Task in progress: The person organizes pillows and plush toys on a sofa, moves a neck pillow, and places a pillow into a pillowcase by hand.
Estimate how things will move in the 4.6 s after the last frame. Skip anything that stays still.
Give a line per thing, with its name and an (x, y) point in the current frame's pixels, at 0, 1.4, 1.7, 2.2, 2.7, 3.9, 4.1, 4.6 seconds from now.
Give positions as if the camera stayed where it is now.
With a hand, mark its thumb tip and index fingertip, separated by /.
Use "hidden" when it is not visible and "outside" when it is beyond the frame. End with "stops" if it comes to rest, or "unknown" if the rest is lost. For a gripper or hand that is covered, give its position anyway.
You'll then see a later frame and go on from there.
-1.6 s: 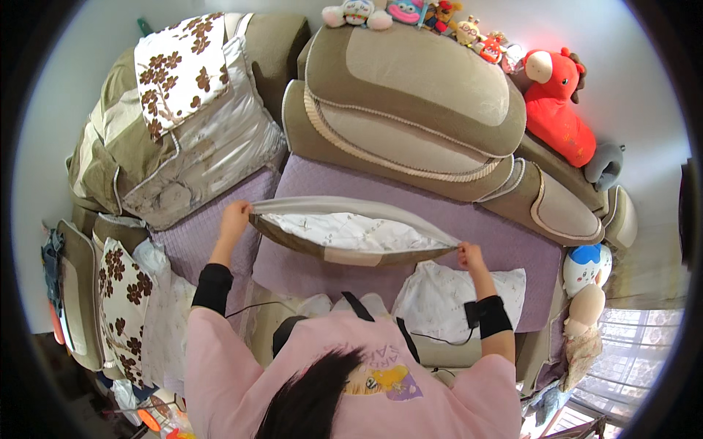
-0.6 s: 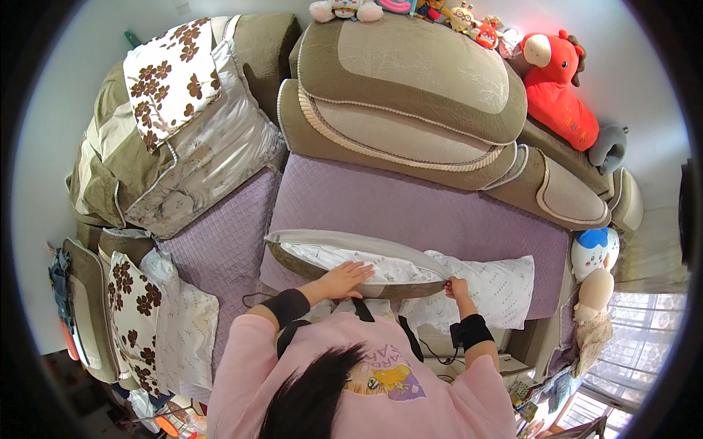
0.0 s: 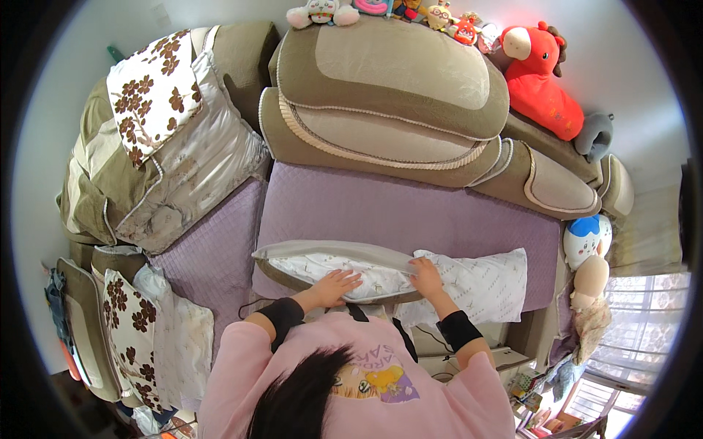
left hand: (342, 304)/(362, 282) (333, 315)/(349, 303) (308, 318)/(319, 309) (305, 306)/(307, 300) (309, 292)/(309, 283) (325, 285)/(334, 273) (350, 305)/(373, 288) (370, 316)/(394, 297)
right hand: (414, 276)/(414, 263) (398, 286)/(397, 277) (390, 283)/(390, 270) (386, 282)/(386, 272) (395, 261)/(397, 260) (386, 276)/(394, 258) (384, 280)/(395, 256) (428, 296)/(437, 291)

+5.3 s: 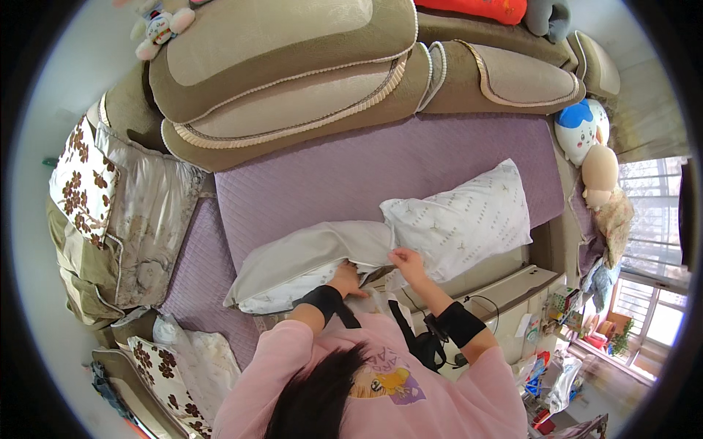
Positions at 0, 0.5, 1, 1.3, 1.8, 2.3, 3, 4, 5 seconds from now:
white pillow in olive and beige pillowcase: (313, 263) (304, 261) (311, 256) (306, 252) (299, 259) (293, 268) (296, 249) (325, 234) (284, 255)
left hand: (365, 299)/(361, 270) (378, 285)/(371, 257) (354, 291)/(358, 260) (281, 318)/(276, 295) (273, 298)/(271, 292) (252, 310)/(250, 303) (247, 284)/(251, 277) (266, 235)/(266, 230) (229, 284)/(227, 278)
right hand: (391, 254)/(392, 253) (382, 239)/(384, 240) (401, 214)/(401, 216) (404, 197)/(407, 198) (326, 252)/(320, 240) (291, 308)/(275, 305) (277, 288)/(272, 281) (358, 281)/(361, 276) (291, 270)/(279, 247)

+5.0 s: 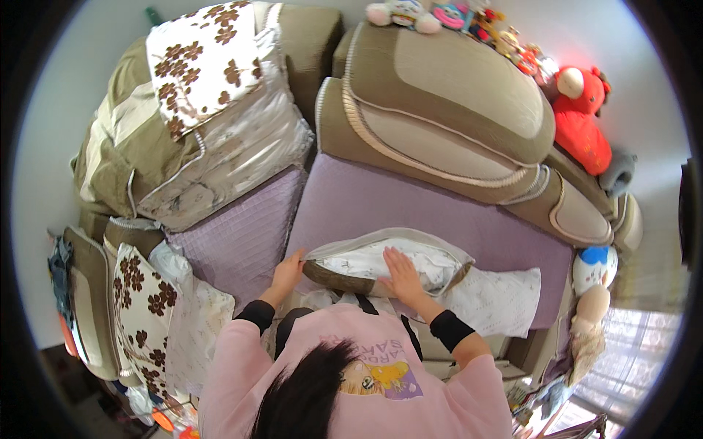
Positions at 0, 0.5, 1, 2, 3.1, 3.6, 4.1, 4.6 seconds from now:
left hand: (303, 262)/(303, 255) (309, 267)/(307, 262) (308, 270)/(305, 267) (316, 257)/(315, 250) (342, 261)/(340, 256) (342, 262)/(340, 258) (338, 270)/(340, 261) (336, 274)/(337, 268)
right hand: (384, 279)/(389, 256) (330, 271)/(333, 268) (322, 269)/(328, 269) (346, 262)/(353, 263) (368, 287)/(370, 283) (371, 290)/(376, 284) (362, 280)/(370, 280) (359, 274)/(366, 280)

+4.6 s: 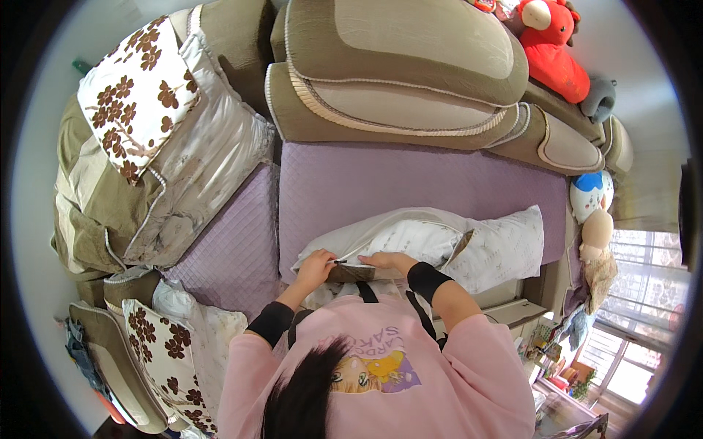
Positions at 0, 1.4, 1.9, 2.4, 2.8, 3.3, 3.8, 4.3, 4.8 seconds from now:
left hand: (335, 265)/(334, 260) (337, 254)/(334, 251) (324, 257)/(322, 254) (321, 256)/(320, 252) (357, 261)/(360, 247) (381, 253)/(381, 243) (378, 260)/(375, 258) (373, 257)/(369, 257) (372, 251)/(369, 252)
right hand: (359, 258)/(367, 261) (390, 246)/(396, 246) (375, 255)/(381, 253) (395, 251)/(401, 251) (390, 250)/(395, 249) (382, 248)/(385, 249) (405, 266)/(403, 267) (403, 271)/(394, 267) (412, 269)/(411, 268)

